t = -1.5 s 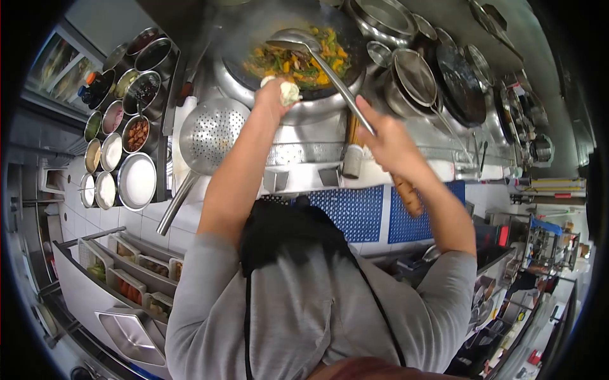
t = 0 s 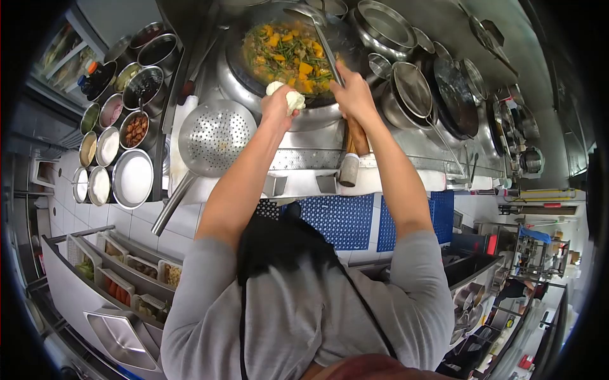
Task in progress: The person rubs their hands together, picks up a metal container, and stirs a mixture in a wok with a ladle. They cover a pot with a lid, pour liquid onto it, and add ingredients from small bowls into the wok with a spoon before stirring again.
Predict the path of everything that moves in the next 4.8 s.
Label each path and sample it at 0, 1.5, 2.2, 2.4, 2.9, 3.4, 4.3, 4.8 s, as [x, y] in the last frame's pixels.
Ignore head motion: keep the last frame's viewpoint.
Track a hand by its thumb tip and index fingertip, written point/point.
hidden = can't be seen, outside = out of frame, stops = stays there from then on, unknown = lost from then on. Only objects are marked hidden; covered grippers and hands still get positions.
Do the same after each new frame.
long metal ladle with wooden handle: [338, 76] [342, 95] [345, 85] [349, 82] [316, 53] [373, 95] [382, 89] [366, 75]
folded white cloth: [288, 96] [228, 192] [239, 232] [235, 235] [242, 238] [276, 215] [272, 218] [271, 219]
left hand: [292, 87]/[290, 89] [228, 199]/[240, 182] [243, 232]/[246, 222] [239, 233]/[240, 225] [246, 239]/[246, 227] [279, 223]/[276, 213] [330, 219]/[332, 216] [271, 224]/[268, 215]
right hand: [334, 87]/[340, 70] [359, 123]/[356, 100] [338, 95]/[346, 84] [346, 95]/[350, 77] [319, 62]/[313, 43] [394, 128]/[383, 99] [405, 116]/[394, 91] [363, 85]/[370, 75]

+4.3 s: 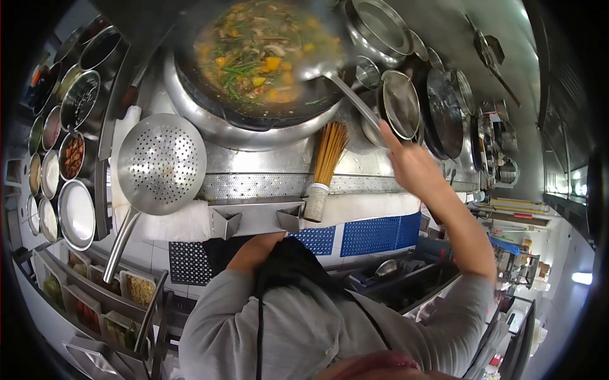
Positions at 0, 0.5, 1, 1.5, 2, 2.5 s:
long metal ladle with wooden handle: [371, 117] [354, 95] [325, 97] [286, 67] [357, 145] [317, 139]
folded white cloth: [229, 243] [228, 244] [173, 255] [177, 266] [175, 279] [231, 237]
left hand: [292, 246]/[294, 241] [228, 249]/[225, 238] [182, 257]/[172, 255] [183, 267]/[175, 264] [182, 279]/[182, 273] [236, 251]/[230, 208]
right hand: [395, 157]/[388, 122] [348, 110]/[359, 95] [323, 111]/[324, 83] [292, 86]/[282, 49] [378, 193]/[377, 153] [316, 161]/[322, 131]

